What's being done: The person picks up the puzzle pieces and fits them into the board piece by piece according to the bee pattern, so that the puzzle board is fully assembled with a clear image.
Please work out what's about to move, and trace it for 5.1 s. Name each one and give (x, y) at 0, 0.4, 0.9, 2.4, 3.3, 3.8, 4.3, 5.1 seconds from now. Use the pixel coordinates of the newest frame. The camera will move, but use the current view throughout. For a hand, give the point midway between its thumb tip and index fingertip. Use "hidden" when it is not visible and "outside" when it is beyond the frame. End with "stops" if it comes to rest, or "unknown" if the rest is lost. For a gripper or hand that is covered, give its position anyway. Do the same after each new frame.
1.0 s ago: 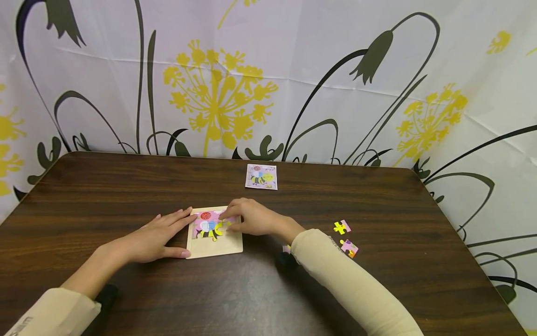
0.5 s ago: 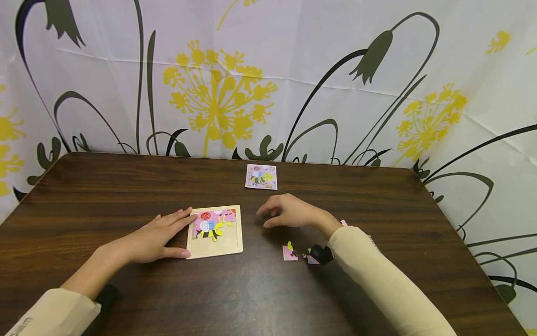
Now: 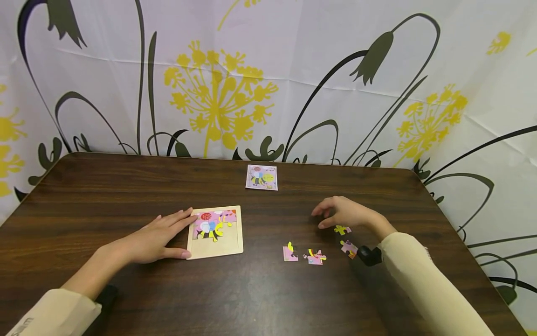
yellow and pink bee-face puzzle piece: (342, 229) (342, 229) (343, 227) (341, 226) (342, 224) (341, 220) (331, 215) (289, 211)
right hand: (304, 220) (332, 224) (334, 224) (333, 226) (336, 225) (335, 222) (325, 217) (284, 213)

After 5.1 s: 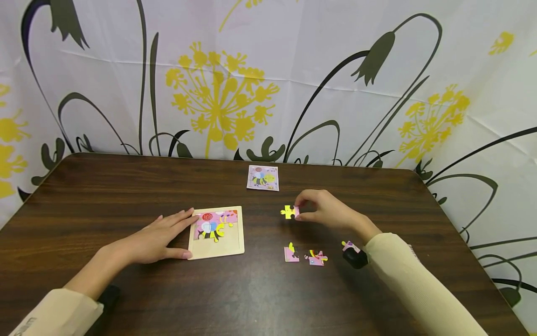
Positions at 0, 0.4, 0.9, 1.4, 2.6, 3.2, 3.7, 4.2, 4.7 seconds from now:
yellow and pink bee-face puzzle piece: (290, 212) (265, 214) (238, 225) (231, 228) stops
right hand: (285, 213) (261, 215) (235, 225) (227, 227) stops

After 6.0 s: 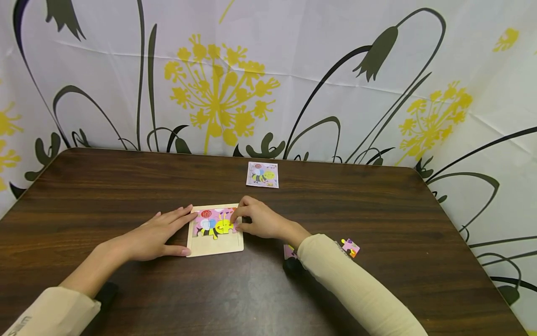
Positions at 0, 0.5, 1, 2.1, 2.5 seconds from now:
right hand: (225, 224) (220, 224) (219, 226) (237, 220) (260, 227)

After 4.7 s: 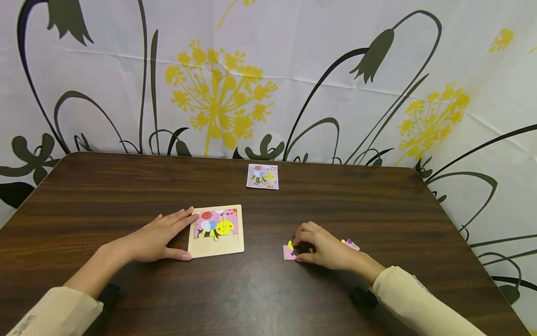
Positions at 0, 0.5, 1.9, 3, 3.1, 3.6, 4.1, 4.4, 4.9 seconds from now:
pink corner puzzle piece with bee tail: (289, 251) (290, 250) (243, 240) (200, 243) stops
right hand: (283, 252) (284, 250) (239, 239) (198, 242) (197, 243) (197, 244) (195, 247) (197, 249) (200, 245)

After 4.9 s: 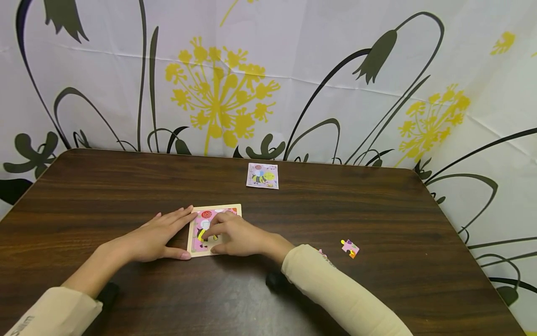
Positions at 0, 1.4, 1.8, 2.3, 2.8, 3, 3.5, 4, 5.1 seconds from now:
right hand: (198, 244) (291, 240) (305, 251) (307, 254) (307, 254) (307, 254) (308, 255) (308, 255) (307, 246)

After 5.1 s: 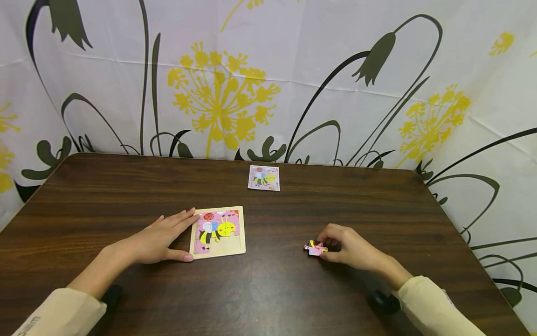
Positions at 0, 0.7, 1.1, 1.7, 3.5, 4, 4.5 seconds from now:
pink edge puzzle piece with yellow marks and bee legs: (315, 248) (306, 239) (292, 232) (254, 231) (218, 244) stops
right hand: (309, 248) (299, 237) (285, 231) (249, 230) (212, 242) stops

